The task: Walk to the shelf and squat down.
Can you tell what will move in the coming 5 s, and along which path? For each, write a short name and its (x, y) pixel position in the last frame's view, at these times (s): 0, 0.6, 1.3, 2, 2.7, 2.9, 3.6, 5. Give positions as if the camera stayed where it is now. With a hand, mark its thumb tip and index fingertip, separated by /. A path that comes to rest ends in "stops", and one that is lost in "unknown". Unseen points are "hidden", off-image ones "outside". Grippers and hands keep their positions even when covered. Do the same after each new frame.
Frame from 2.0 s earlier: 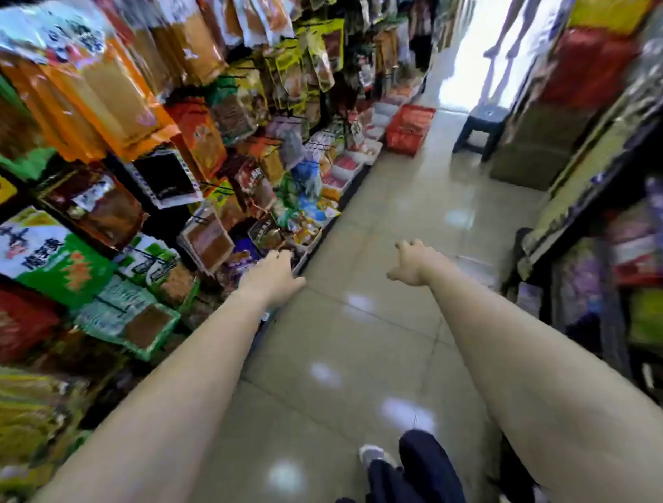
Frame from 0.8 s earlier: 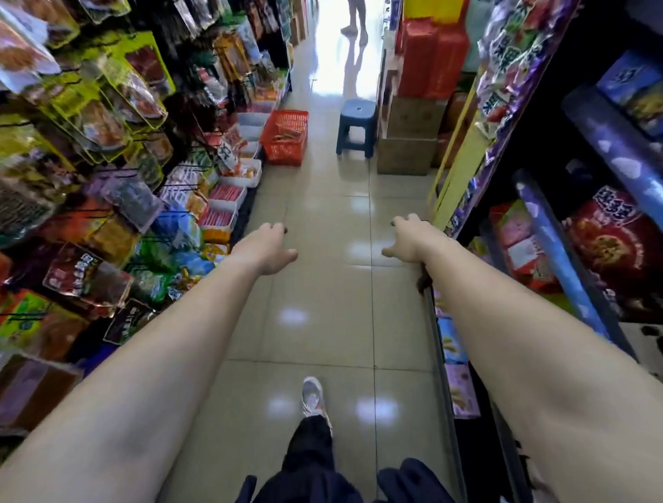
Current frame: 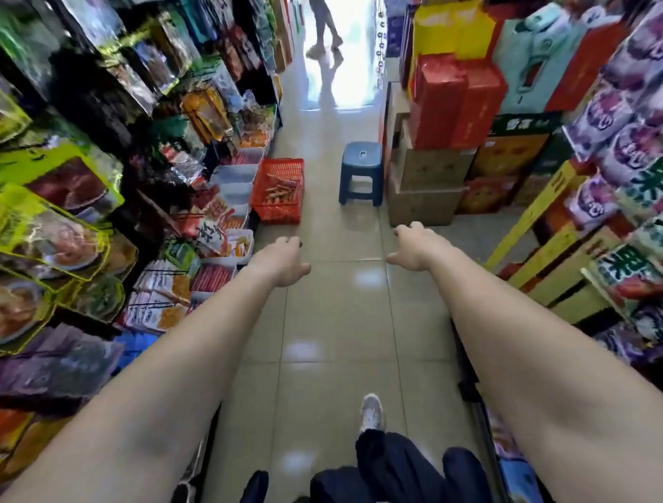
left hand: (309, 264)/(295, 244) (297, 133)/(288, 130) (301, 58)/(295, 59) (291, 22)/(286, 24) (275, 10)/(267, 15) (270, 11)/(265, 18) (254, 59)/(247, 68) (285, 166)/(281, 173)
right hand: (387, 258)/(399, 231) (346, 127)/(354, 118) (338, 56)/(344, 53) (318, 21)/(324, 20) (293, 10)/(294, 11) (284, 14)/(284, 16) (257, 48)/(254, 55) (288, 157)/(283, 161)

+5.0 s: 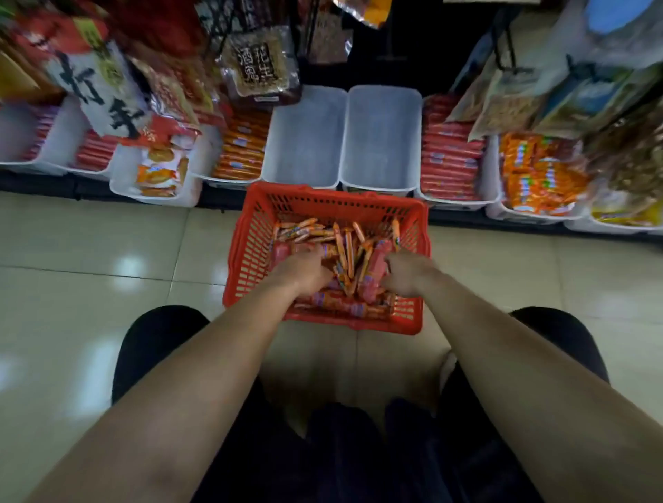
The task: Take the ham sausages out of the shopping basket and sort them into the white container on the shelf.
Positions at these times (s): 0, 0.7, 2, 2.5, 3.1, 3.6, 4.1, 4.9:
bunch of thin orange sausages: hidden hidden (361, 236) (359, 238) (349, 236) (349, 246) (358, 241) (345, 250)
bunch of thin orange sausages: hidden hidden (345, 249) (345, 247) (310, 252) (320, 269) (319, 275) (321, 256)
left hand: (332, 272)/(322, 257) (334, 273)/(322, 249) (344, 248)/(342, 250) (350, 253)/(347, 247) (316, 261)/(311, 258) (321, 279)/(316, 270) (319, 290)/(316, 273) (324, 262)/(315, 253)
right hand: (375, 282)/(388, 264) (362, 273)/(368, 256) (369, 244)/(375, 240) (359, 247)/(369, 244) (350, 245)/(355, 241) (338, 261)/(352, 249) (349, 253)/(358, 246) (343, 264)/(351, 246)

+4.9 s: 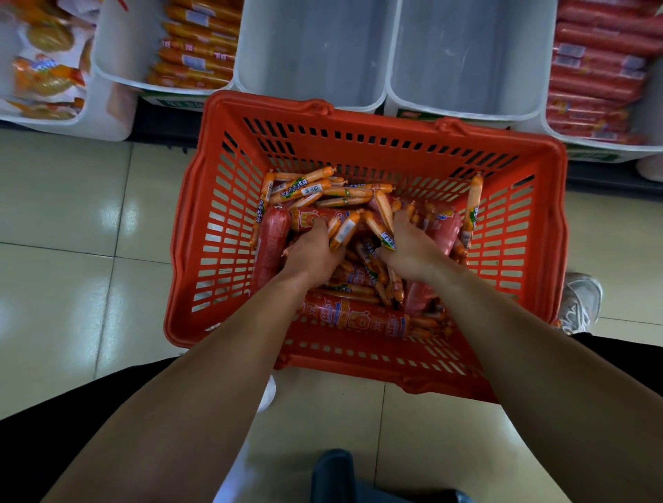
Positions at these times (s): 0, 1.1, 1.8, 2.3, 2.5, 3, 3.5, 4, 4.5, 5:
bunch of thin orange sausages: (382, 226) outside (440, 99) stops
bunch of thin orange sausages: (341, 233) (315, 68) (319, 64) (474, 57) (471, 84) (464, 96) (452, 88) stops
bunch of thin orange sausages: hidden hidden hidden hidden hidden hidden hidden hidden (363, 251) (359, 238)
left hand: (346, 244)/(330, 228) (336, 86)/(322, 69) (336, 76)/(325, 56) (470, 77)/(485, 50) (471, 105)/(479, 64) (465, 92)/(467, 64) (426, 137)/(438, 132) (342, 266)/(314, 245) (328, 270)/(305, 245) (314, 262)/(304, 248)
right hand: (377, 249)/(391, 218) (522, 44)/(528, 21) (453, 85)/(443, 76) (551, 86)/(538, 76) (538, 82)/(530, 67) (543, 87)/(535, 69) (564, 97)/(535, 86) (368, 252)/(398, 215) (359, 248)/(410, 216) (347, 268)/(366, 248)

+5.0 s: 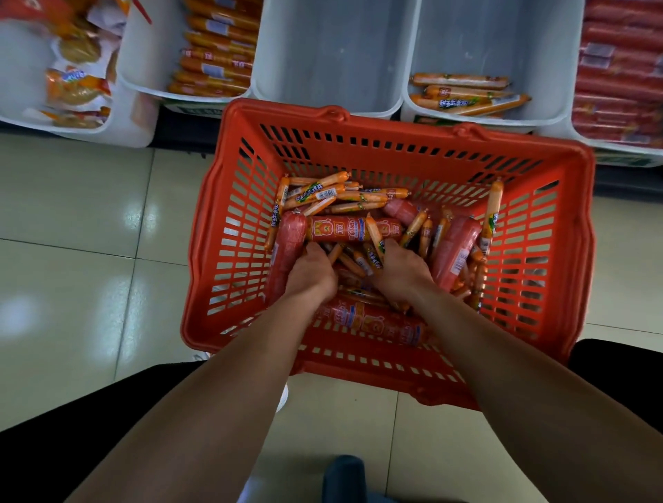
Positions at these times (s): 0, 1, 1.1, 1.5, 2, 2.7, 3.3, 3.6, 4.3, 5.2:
bunch of thin orange sausages: (373, 244) (360, 260) (362, 260) (378, 246) (380, 239) (398, 235) (395, 219) (484, 133) (468, 98) (477, 101)
bunch of thin orange sausages: (335, 255) (334, 254) (335, 254) (339, 259) (356, 247) (379, 245) (354, 221) (347, 143) (382, 35) (501, 65)
left hand: (327, 267)/(318, 253) (331, 258)/(322, 253) (337, 258)/(322, 253) (337, 270)/(323, 252) (358, 274)/(360, 261) (371, 289)/(378, 274) (358, 247)/(363, 253) (341, 181)/(344, 188) (373, 66)/(379, 64) (495, 96)/(497, 62)
right hand: (361, 273)/(380, 253) (356, 291)/(365, 263) (357, 291)/(370, 267) (367, 272)/(379, 250) (366, 255)/(379, 247) (360, 251)/(369, 255) (374, 236)/(386, 237) (474, 173)/(485, 155) (483, 91)/(478, 64) (557, 84)/(549, 64)

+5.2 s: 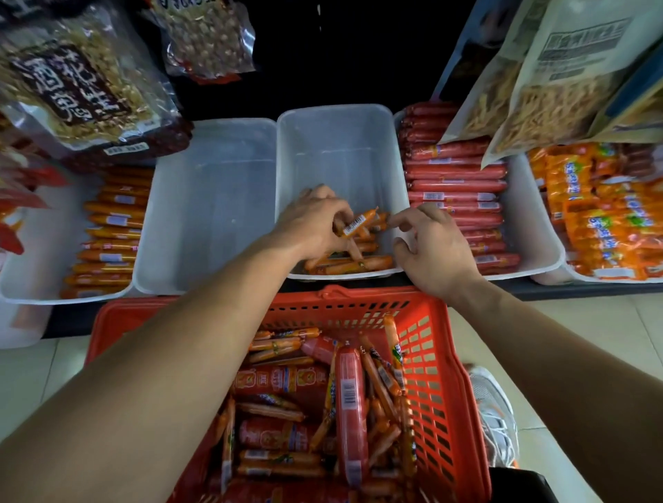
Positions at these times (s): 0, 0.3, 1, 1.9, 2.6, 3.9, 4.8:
bunch of thin orange sausages: (354, 226) (351, 227) (360, 210) (359, 220) (338, 219) stops
thick red ham sausage: (351, 415) (351, 415) (351, 415) (351, 415) (351, 415) (344, 403) (201, 216)
thick red ham sausage: (282, 380) (282, 380) (282, 380) (282, 380) (282, 380) (266, 390) outside
left hand: (358, 249)/(353, 221) (356, 251)/(362, 207) (363, 247)/(360, 184) (364, 251)/(351, 209) (239, 394)/(236, 381) (280, 420)/(253, 380) (6, 325)/outside
right hand: (398, 239)/(388, 224) (396, 239)/(390, 216) (396, 242)/(390, 218) (399, 242)/(391, 221) (308, 333)/(315, 306) (326, 427)/(348, 391) (175, 215)/(208, 200)

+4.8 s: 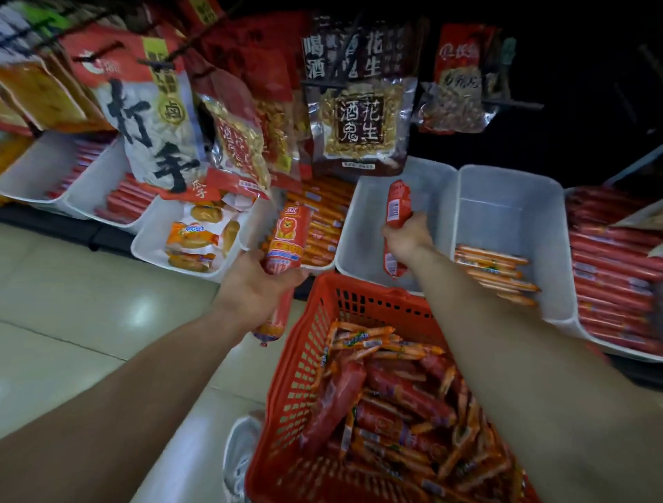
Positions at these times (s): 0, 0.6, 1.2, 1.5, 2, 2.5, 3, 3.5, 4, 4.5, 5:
thick red ham sausage: (397, 228) (410, 249) stops
thick red ham sausage: (282, 272) (365, 231) (388, 243) (381, 241) stops
thick red ham sausage: (409, 395) (409, 395) (409, 395) (409, 395) (409, 395) (391, 390) (444, 370) (446, 248) (425, 252) stops
thick red ham sausage: (334, 407) (334, 407) (334, 407) (334, 407) (334, 407) (348, 396) (359, 391) (333, 296) (363, 243) (404, 238) (412, 249)
left hand: (306, 268)/(290, 268) (382, 235)/(371, 236) (396, 248)/(376, 240) (395, 264)/(385, 259) (372, 400)/(345, 375) (351, 412)/(325, 369) (372, 391)/(348, 350) (350, 290)/(339, 276) (380, 236)/(364, 233) (404, 249)/(390, 241) (396, 319)/(388, 311)
right hand: (383, 222)/(402, 218) (452, 253)/(446, 243) (469, 280)/(465, 259) (469, 281)/(458, 260) (427, 410)/(428, 372) (396, 408)/(407, 377) (446, 408)/(458, 375) (436, 251)/(458, 238) (440, 276)/(445, 263) (437, 275)/(441, 261) (474, 329)/(472, 308)

